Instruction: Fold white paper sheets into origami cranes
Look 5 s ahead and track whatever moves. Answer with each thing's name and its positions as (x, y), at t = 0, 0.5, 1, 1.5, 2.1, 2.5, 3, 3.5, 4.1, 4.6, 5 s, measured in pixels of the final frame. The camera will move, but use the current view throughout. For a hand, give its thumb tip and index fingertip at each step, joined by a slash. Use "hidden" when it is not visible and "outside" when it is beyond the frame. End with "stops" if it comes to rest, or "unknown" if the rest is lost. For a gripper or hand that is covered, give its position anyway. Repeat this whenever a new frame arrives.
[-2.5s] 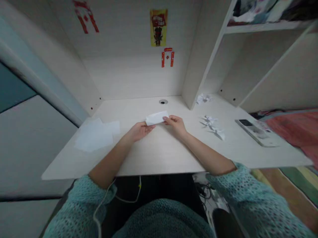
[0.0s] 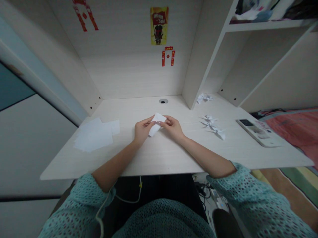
white square paper sheet: (157, 124) (156, 123) (158, 123) (157, 126) (155, 127) (153, 127) (156, 123) (155, 127) (154, 125) (153, 124) (129, 114)
left hand: (156, 122)/(154, 116) (155, 120)/(152, 116) (160, 125)/(160, 127) (156, 130)/(150, 135) (154, 130)/(148, 134) (153, 129)/(150, 133) (158, 125)/(158, 126) (158, 124)/(157, 124) (156, 121)/(156, 121) (154, 120)/(154, 121) (132, 110)/(131, 111)
right hand: (159, 123)/(159, 119) (158, 122)/(160, 128) (161, 122)/(162, 127) (159, 129)/(162, 131) (160, 125)/(160, 132) (163, 120)/(158, 131) (160, 122)/(160, 124) (160, 123)/(159, 127) (159, 122)/(158, 126) (158, 123)/(161, 129) (159, 125)/(161, 130)

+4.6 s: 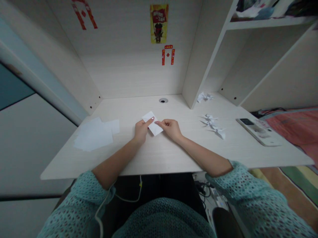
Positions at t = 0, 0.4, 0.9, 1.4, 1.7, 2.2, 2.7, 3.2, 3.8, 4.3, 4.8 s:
white square paper sheet: (153, 124) (128, 113) (152, 122) (154, 120) (155, 117) stops
left hand: (154, 119)/(154, 120) (132, 109)/(131, 110) (153, 117)/(153, 118) (146, 113)/(152, 117) (154, 119)/(156, 120) (156, 122)/(156, 118) (156, 122)/(156, 119) (151, 120)/(151, 122) (147, 118)/(150, 119) (147, 120)/(148, 119) (150, 126)/(153, 125)
right hand: (158, 122)/(161, 129) (159, 124)/(161, 129) (157, 124)/(158, 126) (160, 122)/(159, 122) (161, 120)/(164, 111) (156, 128)/(157, 117) (158, 127)/(157, 116) (164, 118)/(164, 121) (163, 122)/(160, 115) (161, 125)/(159, 120) (165, 117)/(164, 119)

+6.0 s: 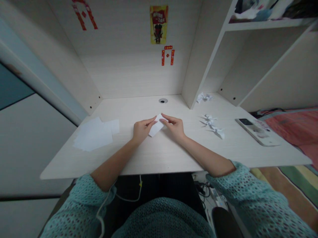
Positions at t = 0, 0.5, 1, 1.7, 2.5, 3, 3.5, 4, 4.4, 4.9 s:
left hand: (156, 122)/(156, 117) (156, 123)/(157, 119) (155, 121)/(154, 116) (154, 119)/(153, 116) (157, 126)/(155, 129) (156, 127)/(154, 128) (158, 130)/(156, 131) (157, 125)/(155, 128) (148, 116)/(149, 117) (156, 122)/(155, 124)
right hand: (162, 120)/(161, 115) (163, 119)/(162, 114) (157, 123)/(159, 127) (158, 124)/(160, 127) (165, 118)/(165, 121) (168, 114)/(165, 120) (165, 117)/(164, 120) (167, 115)/(165, 119) (161, 120)/(162, 124) (159, 123)/(157, 121)

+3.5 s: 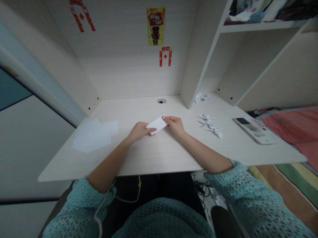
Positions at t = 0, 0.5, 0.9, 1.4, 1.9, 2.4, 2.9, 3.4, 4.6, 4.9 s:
white square paper sheet: (157, 125) (158, 122) (151, 120) (156, 128) (157, 125) stops
left hand: (157, 130)/(155, 131) (156, 125)/(153, 129) (147, 116)/(147, 118) (155, 122)/(153, 125) (157, 124)/(155, 126) (153, 120)/(153, 126) (154, 120)/(152, 124) (141, 114)/(142, 114) (144, 115)/(147, 117) (153, 121)/(153, 123)
right hand: (163, 117)/(162, 121) (165, 115)/(164, 119) (160, 121)/(161, 125) (158, 123)/(156, 121) (160, 121)/(158, 119) (159, 121)/(158, 117) (155, 128)/(157, 131) stops

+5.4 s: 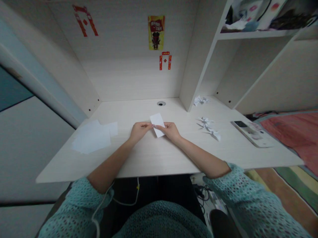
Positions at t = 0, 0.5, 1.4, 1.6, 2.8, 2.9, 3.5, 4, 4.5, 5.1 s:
white square paper sheet: (158, 125) (155, 129) (152, 122) (154, 120) (154, 121) (155, 121) (157, 121) (159, 124) (158, 124) (156, 124)
left hand: (154, 125)/(153, 126) (146, 117)/(147, 119) (147, 118)/(148, 122) (148, 120)/(151, 120) (149, 120)/(148, 123) (149, 119)/(148, 124) (149, 120)/(148, 125) (153, 126)/(154, 126) (152, 124)/(153, 124) (151, 125)/(153, 122)
right hand: (156, 126)/(158, 130) (154, 132)/(156, 134) (158, 125)/(159, 119) (160, 122)/(159, 119) (163, 118)/(162, 122) (165, 117)/(163, 121) (167, 116)/(165, 120) (167, 116)/(165, 117) (165, 117)/(163, 118) (162, 120)/(161, 119)

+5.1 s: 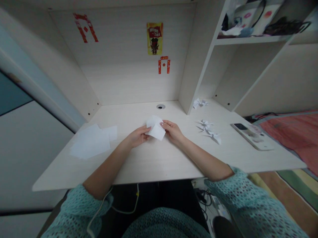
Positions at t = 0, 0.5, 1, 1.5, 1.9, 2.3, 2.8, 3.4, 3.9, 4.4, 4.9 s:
white square paper sheet: (156, 128) (152, 122) (153, 126) (155, 126) (157, 126) (157, 128) (158, 126) (154, 129) (151, 128) (153, 128) (157, 129)
left hand: (151, 129)/(153, 126) (148, 124)/(149, 122) (151, 126)/(152, 125) (152, 128)/(143, 117) (151, 128)/(151, 121) (154, 129)/(154, 124) (155, 129)/(155, 122) (152, 125)/(154, 122) (148, 123)/(149, 121) (150, 123)/(151, 122) (156, 130)/(156, 130)
right hand: (162, 124)/(160, 122) (161, 124)/(161, 119) (159, 128)/(160, 119) (157, 130)/(159, 118) (157, 131)/(160, 117) (157, 130)/(157, 121) (156, 129)/(157, 123) (155, 131)/(153, 124) (155, 131)/(155, 130) (156, 129)/(157, 127) (158, 127)/(159, 120)

